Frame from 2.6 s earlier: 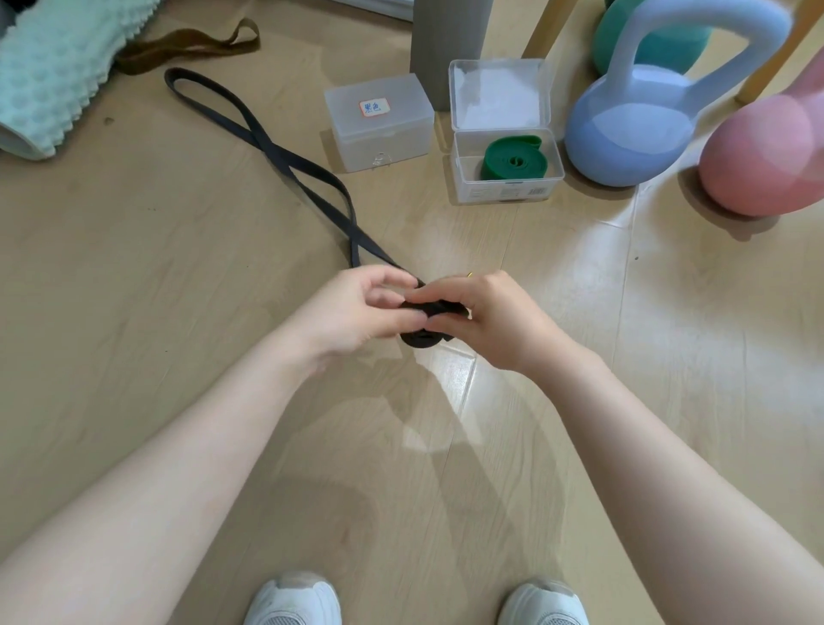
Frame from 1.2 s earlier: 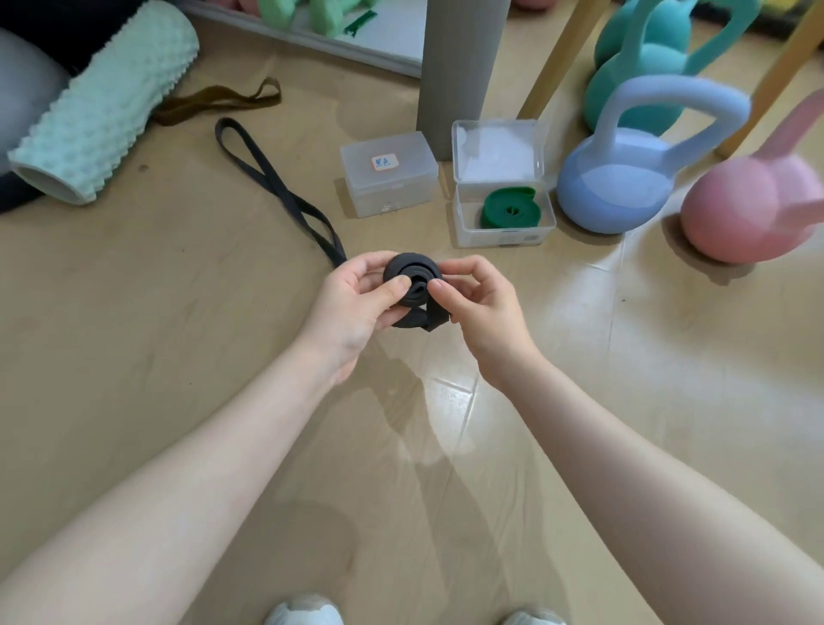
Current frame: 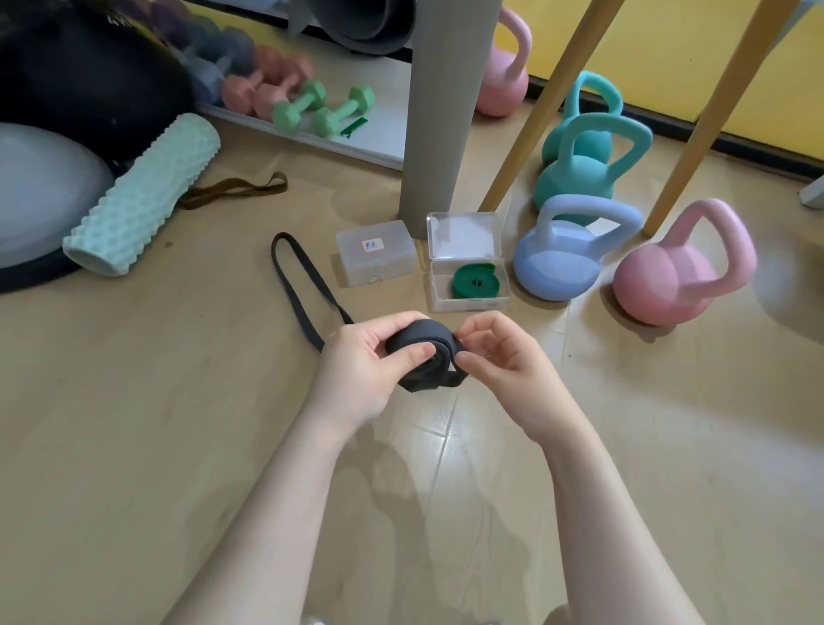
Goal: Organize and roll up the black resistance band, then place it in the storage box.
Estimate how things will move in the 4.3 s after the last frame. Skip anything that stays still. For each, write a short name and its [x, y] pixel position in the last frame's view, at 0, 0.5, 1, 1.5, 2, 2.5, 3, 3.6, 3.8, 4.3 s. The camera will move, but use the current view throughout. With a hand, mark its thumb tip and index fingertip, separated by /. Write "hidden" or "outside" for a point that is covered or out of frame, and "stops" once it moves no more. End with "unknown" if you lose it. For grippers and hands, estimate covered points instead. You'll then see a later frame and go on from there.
black resistance band: [424, 352] [404, 302] [426, 221] [510, 131] [423, 310] [432, 320] [441, 315] [441, 336] [437, 332] [456, 317]
left hand: [425, 345]/[432, 318] [390, 284]/[401, 263] [420, 207]/[431, 188] [497, 117]/[499, 99] [435, 313]/[447, 293] [431, 313]/[429, 293] [434, 310]/[428, 299] [440, 342]/[448, 326] [437, 332]/[443, 316] [454, 317]/[449, 298]
right hand: [455, 356]/[454, 340] [405, 340]/[397, 305] [500, 240]/[509, 225] [615, 137]/[636, 118] [434, 311]/[429, 278] [445, 331]/[452, 315] [447, 322]/[452, 301] [442, 331]/[456, 307] [450, 343]/[449, 315] [463, 320]/[469, 307]

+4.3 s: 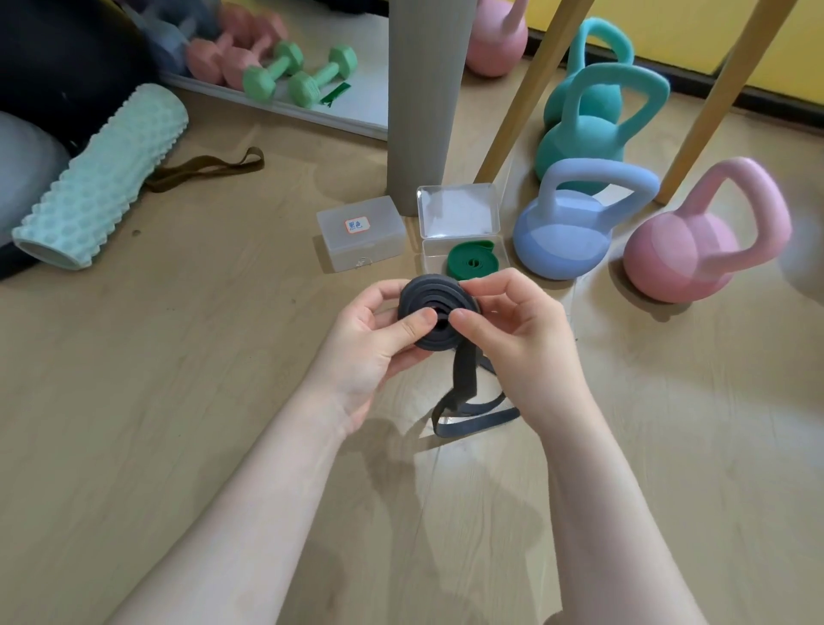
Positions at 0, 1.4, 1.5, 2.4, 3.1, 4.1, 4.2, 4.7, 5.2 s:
black resistance band: [439, 312] [411, 323] [415, 323] [420, 374] [424, 324] [403, 365] [406, 366] [405, 315] [417, 364]
left hand: [436, 312]/[430, 288] [410, 313]/[421, 291] [407, 311]/[417, 285] [425, 364]/[429, 340] [407, 315]/[401, 298] [412, 364]/[419, 335] [412, 363]/[421, 337] [388, 302]/[399, 273] [416, 340]/[412, 330]
right hand: [448, 315]/[454, 299] [431, 334]/[452, 318] [435, 334]/[453, 312] [423, 359]/[411, 335] [442, 327]/[443, 287] [428, 353]/[417, 328] [436, 344]/[424, 323] [441, 328]/[441, 299] [432, 350]/[424, 323]

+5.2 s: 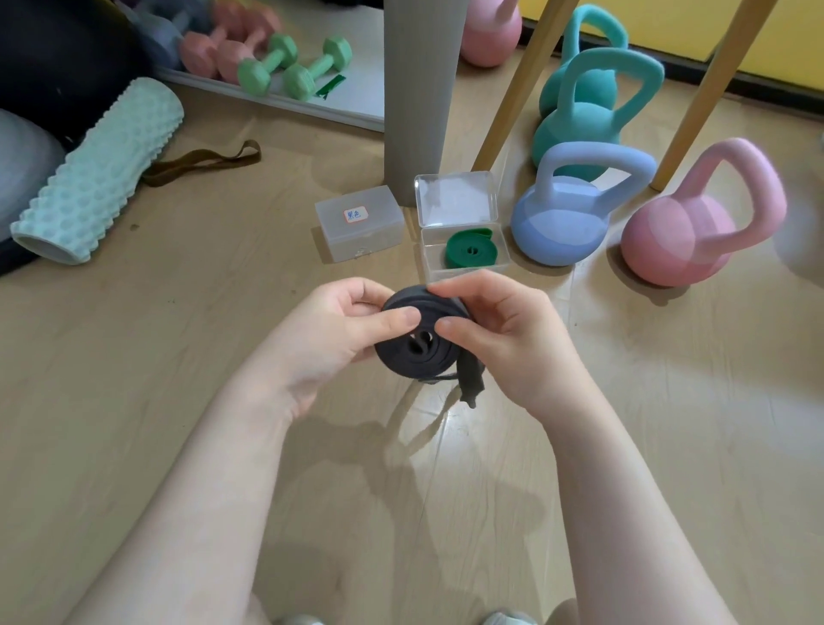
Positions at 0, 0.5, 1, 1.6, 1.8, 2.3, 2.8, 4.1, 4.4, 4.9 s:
black resistance band: [421, 335] [426, 334] [421, 313] [435, 306] [442, 325] [440, 349] [421, 313] [433, 341] [413, 302] [433, 330]
left hand: [420, 311]/[415, 302] [425, 311]/[440, 299] [403, 283]/[414, 276] [415, 282]/[428, 270] [418, 302]/[428, 296] [431, 334]/[446, 316] [404, 298]/[415, 270] [431, 332]/[440, 310] [389, 283]/[399, 257] [412, 316]/[412, 294]
right hand: [436, 322]/[427, 293] [429, 325]/[456, 292] [442, 300]/[439, 281] [455, 293]/[446, 270] [460, 308]/[450, 282] [449, 344]/[456, 314] [459, 311]/[454, 283] [449, 339]/[446, 307] [444, 307]/[446, 262] [454, 318]/[443, 269]

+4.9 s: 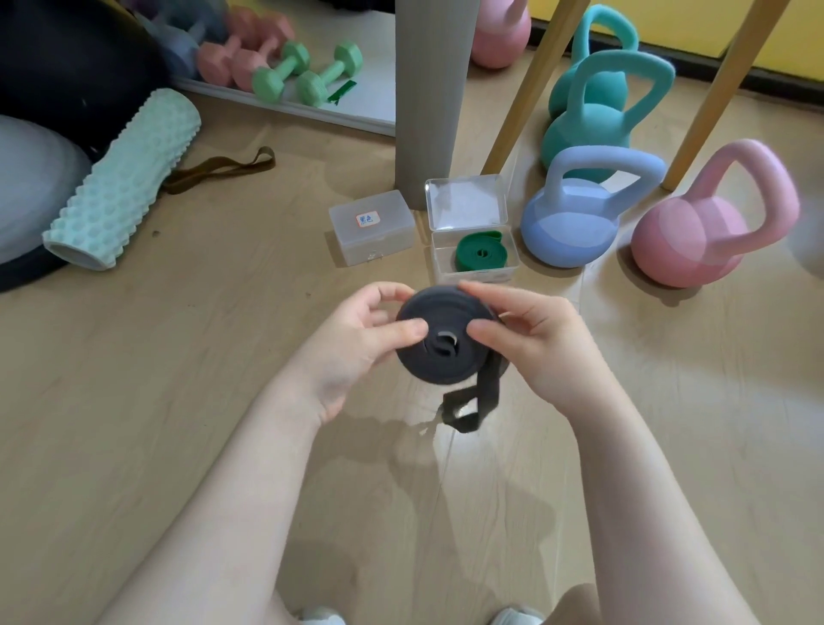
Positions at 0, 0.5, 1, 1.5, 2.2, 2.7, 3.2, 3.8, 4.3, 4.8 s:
black resistance band: [447, 336] [443, 347] [447, 321] [460, 369] [422, 363] [416, 337] [422, 346] [412, 333] [419, 326] [446, 388]
left hand: [427, 323]/[426, 303] [435, 327]/[445, 306] [426, 304]/[431, 276] [457, 371]/[431, 350] [423, 338]/[437, 325] [406, 324]/[423, 310] [406, 319]/[423, 293] [393, 298]/[402, 274] [386, 297]/[397, 270] [449, 374]/[448, 350]
right hand: [467, 325]/[456, 279] [464, 331]/[479, 315] [484, 316]/[492, 302] [487, 335]/[469, 317] [440, 339]/[423, 320] [467, 327]/[460, 305] [465, 326]/[454, 304] [455, 327]/[446, 285] [456, 315]/[477, 308] [458, 353]/[448, 341]

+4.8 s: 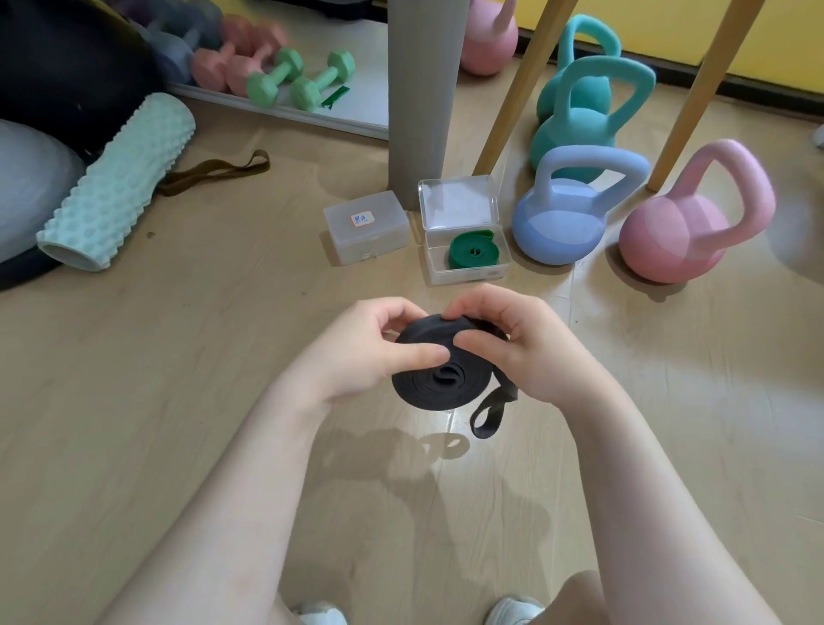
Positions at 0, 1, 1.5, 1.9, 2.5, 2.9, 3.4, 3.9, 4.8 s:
black resistance band: [443, 366] [361, 301] [353, 309] [352, 299] [319, 320] [332, 319] [337, 336] [372, 319] [375, 291]
left hand: [446, 353]/[444, 330] [336, 269]/[338, 258] [324, 280]/[322, 271] [323, 272]/[325, 265] [292, 295]/[288, 298] [309, 294]/[306, 285] [320, 313]/[317, 307] [361, 291]/[368, 273] [338, 264]/[353, 236]
right hand: [454, 334]/[444, 320] [510, 354]/[514, 348] [523, 329]/[529, 318] [503, 342]/[486, 326] [527, 318]/[532, 328] [543, 317]/[564, 297] [567, 326]/[562, 314] [535, 393]/[528, 400] [438, 372]/[449, 361]

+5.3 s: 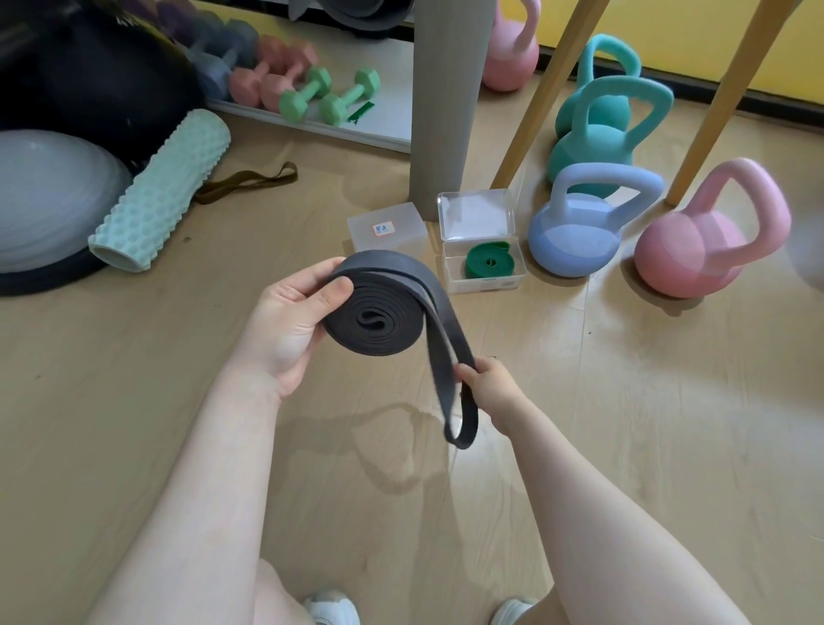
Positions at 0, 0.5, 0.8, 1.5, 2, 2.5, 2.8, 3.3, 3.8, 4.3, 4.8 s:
black resistance band: [379, 305] [346, 336] [379, 317] [425, 314] [440, 304] [444, 362] [454, 366] [457, 338] [440, 384] [448, 326] [454, 377]
left hand: [355, 277]/[360, 258] [326, 312]/[326, 306] [370, 297]/[377, 280] [418, 302]/[422, 275] [411, 290]/[418, 263] [434, 365]/[440, 330] [449, 353]/[453, 328] [437, 329]/[432, 305] [442, 368]/[443, 347] [421, 308]/[414, 287] [454, 374]/[454, 350]
right hand: [459, 364]/[450, 369] [540, 340]/[532, 342] [516, 391]/[509, 378] [455, 316]/[460, 295] [477, 294]/[485, 268] [457, 341]/[440, 332] [462, 345]/[451, 332] [477, 320]/[488, 302] [444, 357]/[447, 350] [485, 319]/[488, 298] [470, 343]/[448, 332]

